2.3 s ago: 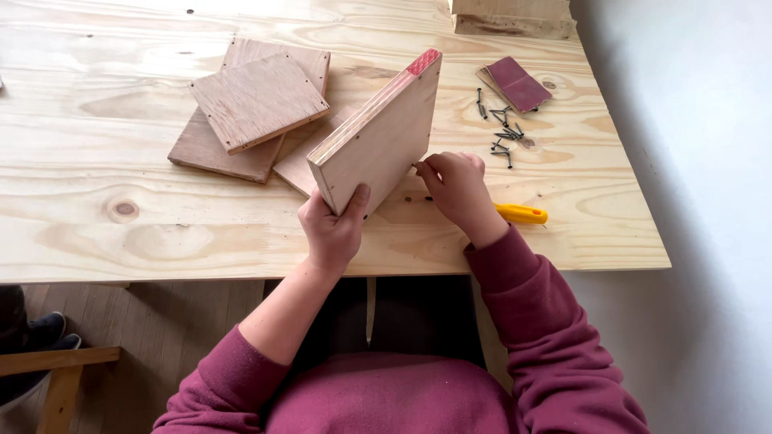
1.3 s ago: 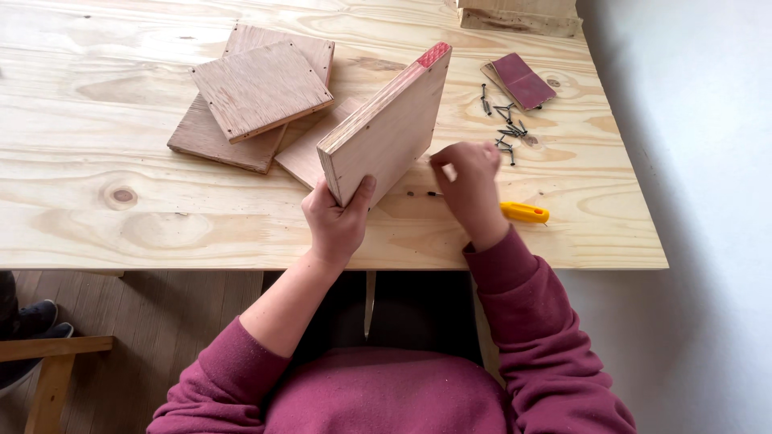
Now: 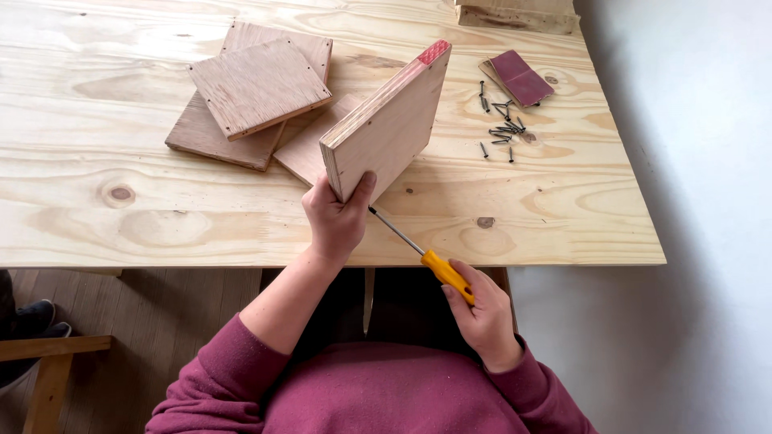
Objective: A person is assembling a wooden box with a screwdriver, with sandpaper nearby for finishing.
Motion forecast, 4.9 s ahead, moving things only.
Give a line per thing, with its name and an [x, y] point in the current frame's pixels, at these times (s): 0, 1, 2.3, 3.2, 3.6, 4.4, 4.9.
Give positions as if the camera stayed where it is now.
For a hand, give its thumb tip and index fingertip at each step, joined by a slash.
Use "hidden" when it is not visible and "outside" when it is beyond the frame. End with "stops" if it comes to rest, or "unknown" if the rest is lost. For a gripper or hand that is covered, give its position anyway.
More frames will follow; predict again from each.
right hand: [448, 287]/[454, 264] [449, 284]/[451, 264] [470, 287]/[463, 255] [451, 300]/[472, 255] [470, 281]/[462, 260] [455, 290]/[470, 262] [469, 288]/[468, 258]

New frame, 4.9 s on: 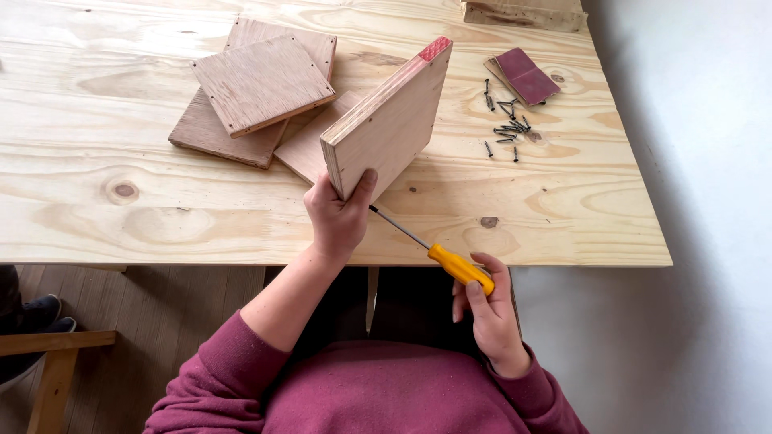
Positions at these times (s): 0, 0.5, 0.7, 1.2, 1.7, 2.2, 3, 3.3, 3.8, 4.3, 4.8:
right hand: [471, 287]/[471, 258] [459, 289]/[481, 261] [475, 280]/[466, 266] [483, 284]/[468, 257] [464, 288]/[483, 263] [476, 282]/[470, 262] [469, 285]/[481, 253] [465, 292]/[479, 257] [476, 285]/[481, 260] [479, 282]/[485, 258] [486, 285]/[495, 251]

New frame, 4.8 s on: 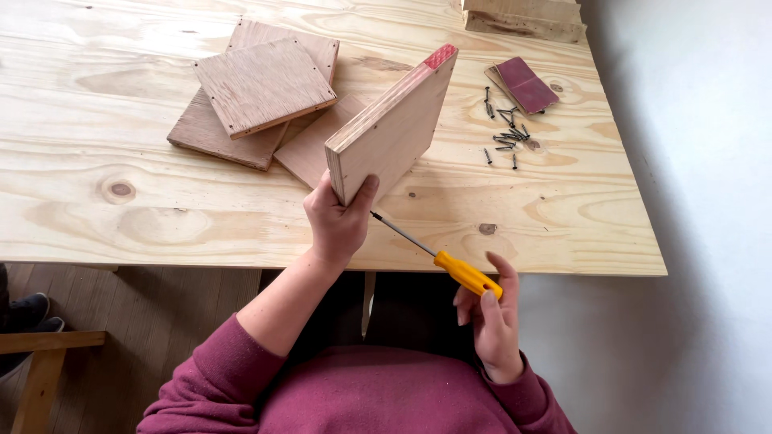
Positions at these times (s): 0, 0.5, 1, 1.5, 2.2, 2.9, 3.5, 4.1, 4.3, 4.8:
right hand: [485, 293]/[493, 258] [472, 292]/[485, 269] [475, 295]/[488, 267] [477, 290]/[481, 264] [493, 288]/[482, 268] [482, 290]/[489, 267] [472, 297]/[488, 274] [469, 297]/[493, 267] [489, 282]/[474, 269] [470, 291]/[476, 268]

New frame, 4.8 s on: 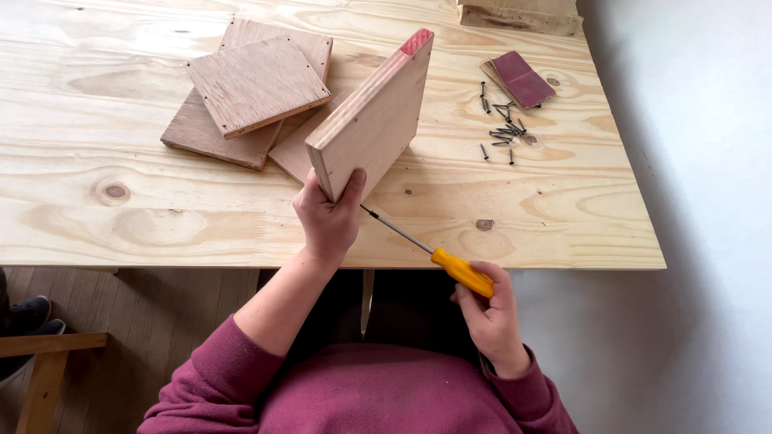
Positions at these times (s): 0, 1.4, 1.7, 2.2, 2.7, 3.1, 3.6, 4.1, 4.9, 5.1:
plywood board with red edge mark: [372, 116] [388, 82] [394, 80] [446, 118] [391, 166] stops
yellow-handled screwdriver: [442, 257] [489, 197] stops
black screw: [368, 211] hidden [374, 170] hidden hidden hidden hidden hidden hidden hidden
left hand: [358, 172]/[341, 189] [356, 131]/[346, 151] [370, 137]/[351, 143] [383, 157]/[383, 136] [368, 227]/[382, 177] [576, 237]/[538, 236] [541, 374]/[540, 367] unknown
right hand: [467, 287]/[473, 265] [370, 171]/[369, 192] [370, 177]/[373, 174] [500, 117]/[506, 128] [514, 114]/[521, 114] [552, 41]/[548, 45] [676, 71]/[641, 75] [266, 329]/[282, 319] [297, 371]/[306, 362] [383, 254]/[397, 205]

